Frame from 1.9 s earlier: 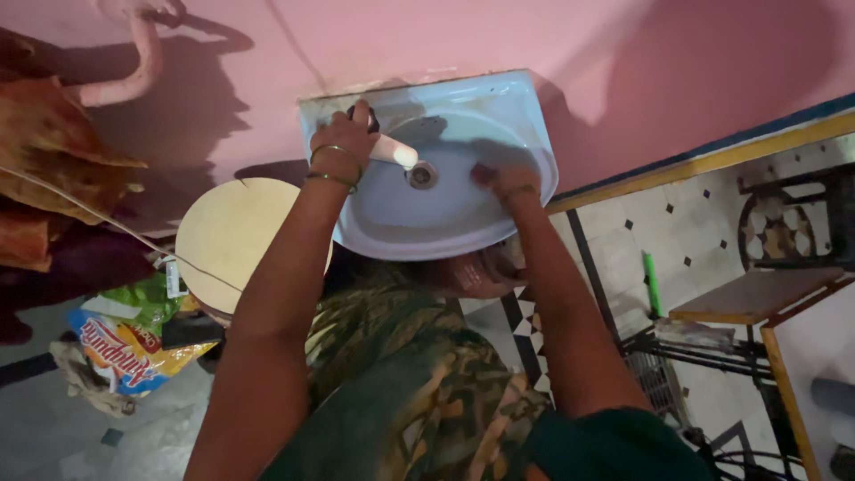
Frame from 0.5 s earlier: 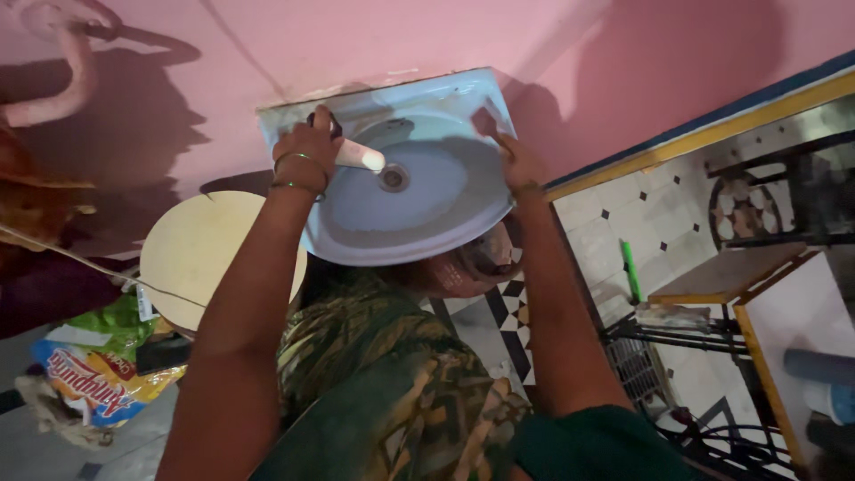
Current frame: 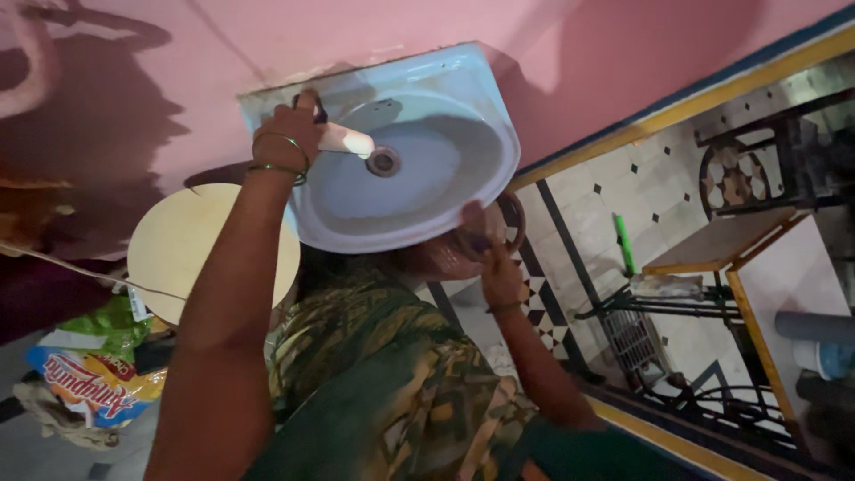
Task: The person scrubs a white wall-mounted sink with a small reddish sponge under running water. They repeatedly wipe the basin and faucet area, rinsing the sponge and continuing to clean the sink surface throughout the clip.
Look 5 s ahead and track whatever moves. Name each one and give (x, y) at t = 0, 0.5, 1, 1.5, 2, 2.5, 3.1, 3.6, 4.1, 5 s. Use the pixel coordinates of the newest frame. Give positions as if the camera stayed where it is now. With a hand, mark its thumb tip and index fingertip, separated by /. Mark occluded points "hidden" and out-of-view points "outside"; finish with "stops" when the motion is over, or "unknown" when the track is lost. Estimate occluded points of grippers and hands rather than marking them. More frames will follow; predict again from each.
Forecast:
small reddish scrub brush: (476, 220) (461, 199) (422, 211) (506, 135) (436, 88) (470, 168) (455, 159) (346, 189) (463, 155) (385, 101)
left hand: (324, 127)/(310, 97) (325, 130)/(309, 95) (323, 132)/(308, 91) (308, 123)/(304, 91) (320, 142)/(300, 99) (310, 134)/(302, 110) stops
right hand: (487, 252)/(490, 233) (478, 231)/(475, 209) (445, 240)/(444, 217) (499, 163)/(515, 147) (446, 126)/(447, 99) (478, 170)/(475, 173) (478, 152)/(483, 154) (380, 189)/(367, 186) (484, 151)/(477, 145) (425, 127)/(411, 118)

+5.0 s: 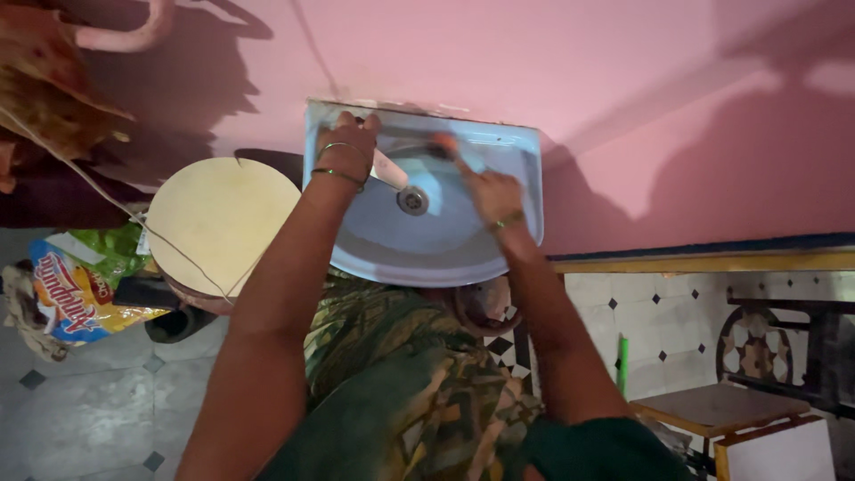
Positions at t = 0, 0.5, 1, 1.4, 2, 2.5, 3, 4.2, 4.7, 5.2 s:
small reddish scrub brush: (446, 146) (506, 173) (447, 166) (446, 182) (418, 189) (423, 238) (508, 216) (503, 227) (456, 195) (372, 233)
right hand: (473, 180)/(463, 167) (531, 201)/(516, 177) (474, 182)/(461, 175) (466, 192)/(471, 192) (427, 195)/(421, 189) (445, 239)/(437, 238) (522, 226)/(523, 227) (519, 225)/(514, 220) (471, 198)/(460, 191) (400, 240)/(393, 228)

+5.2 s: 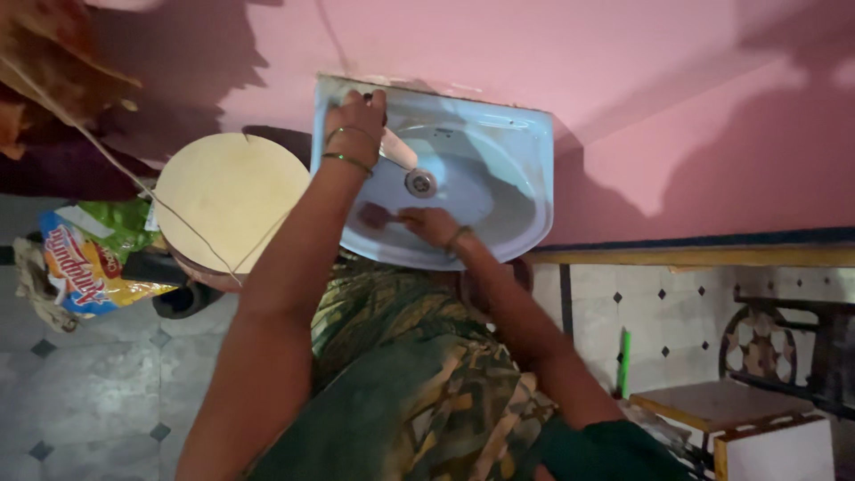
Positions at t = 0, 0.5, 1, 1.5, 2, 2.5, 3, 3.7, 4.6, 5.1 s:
small reddish scrub brush: (378, 216) (381, 183) (493, 207) (431, 199) (373, 212) (482, 222) (512, 225) (510, 227) (434, 139) (445, 143)
right hand: (407, 224)/(400, 212) (406, 197)/(402, 190) (498, 207)/(505, 204) (449, 208)/(439, 205) (403, 220)/(398, 215) (480, 221)/(480, 229) (519, 227)/(524, 238) (530, 232)/(521, 230) (471, 158)/(448, 144) (487, 170)/(459, 150)

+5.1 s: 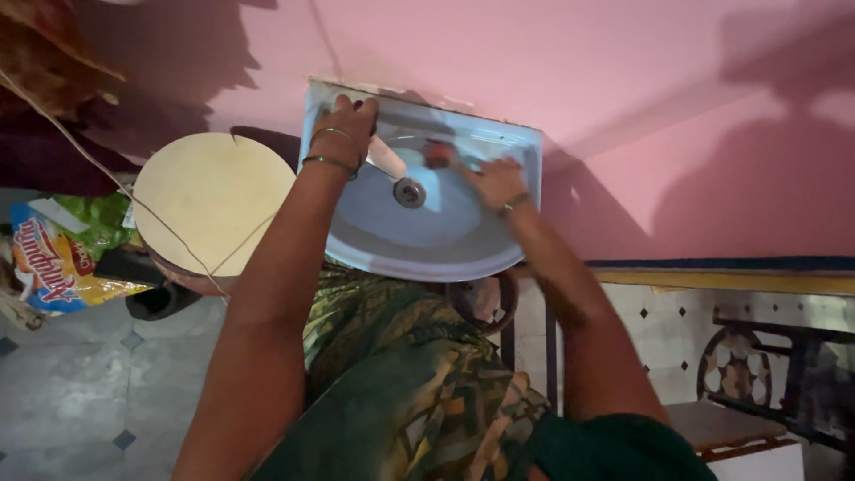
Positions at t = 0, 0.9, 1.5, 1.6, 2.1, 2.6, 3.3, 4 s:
small reddish scrub brush: (441, 155) (419, 177) (429, 230) (388, 230) (497, 212) (391, 237) (354, 195) (374, 172)
right hand: (481, 184)/(455, 163) (429, 184)/(419, 177) (451, 234)/(436, 233) (412, 238)/(399, 233) (518, 223)/(514, 217) (425, 249)/(408, 237) (381, 218)/(367, 208) (394, 185)/(393, 195)

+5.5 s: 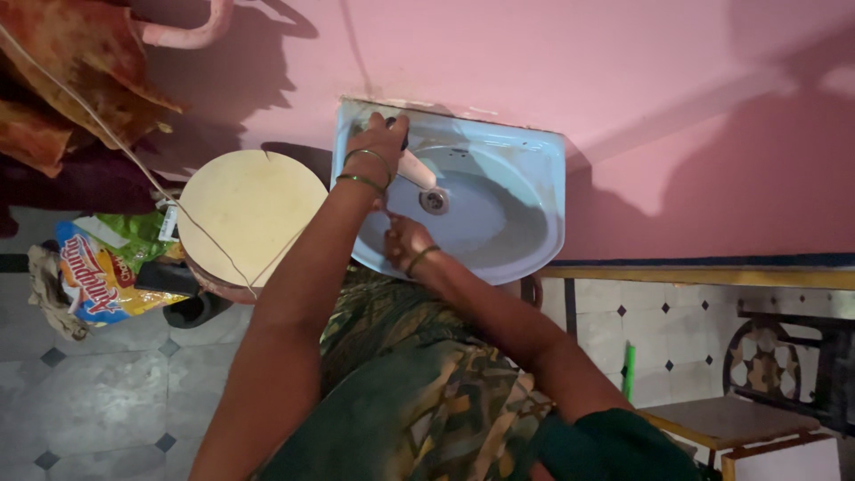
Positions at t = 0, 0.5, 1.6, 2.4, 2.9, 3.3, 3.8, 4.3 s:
small reddish scrub brush: (381, 206) (395, 190) (416, 247) (472, 245) (380, 219) (499, 233) (467, 192) (429, 206)
left hand: (399, 151)/(401, 125) (388, 185)/(404, 128) (397, 155)/(399, 127) (398, 153)/(399, 124) (398, 142)/(395, 120) (402, 146)/(395, 120) (405, 150)/(400, 123) (397, 151)/(402, 124)
right hand: (397, 227)/(388, 223) (409, 201)/(405, 204) (452, 244)/(431, 240) (488, 243)/(483, 244) (408, 230)/(400, 220) (491, 232)/(512, 234) (475, 201)/(464, 194) (448, 222)/(440, 216)

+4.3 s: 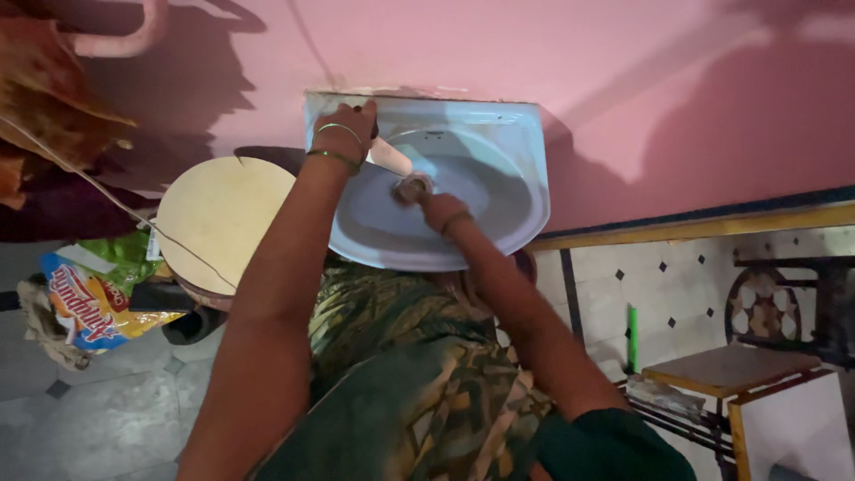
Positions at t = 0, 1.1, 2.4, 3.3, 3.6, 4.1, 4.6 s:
small reddish scrub brush: (407, 192) (446, 197) (445, 189) (462, 204) (378, 214) (374, 195) (432, 196)
right hand: (429, 206)/(420, 200) (443, 189)/(458, 183) (466, 190)/(451, 186) (450, 200)/(462, 197) (412, 219)/(403, 214) (404, 210)/(393, 202) (448, 204)/(435, 199)

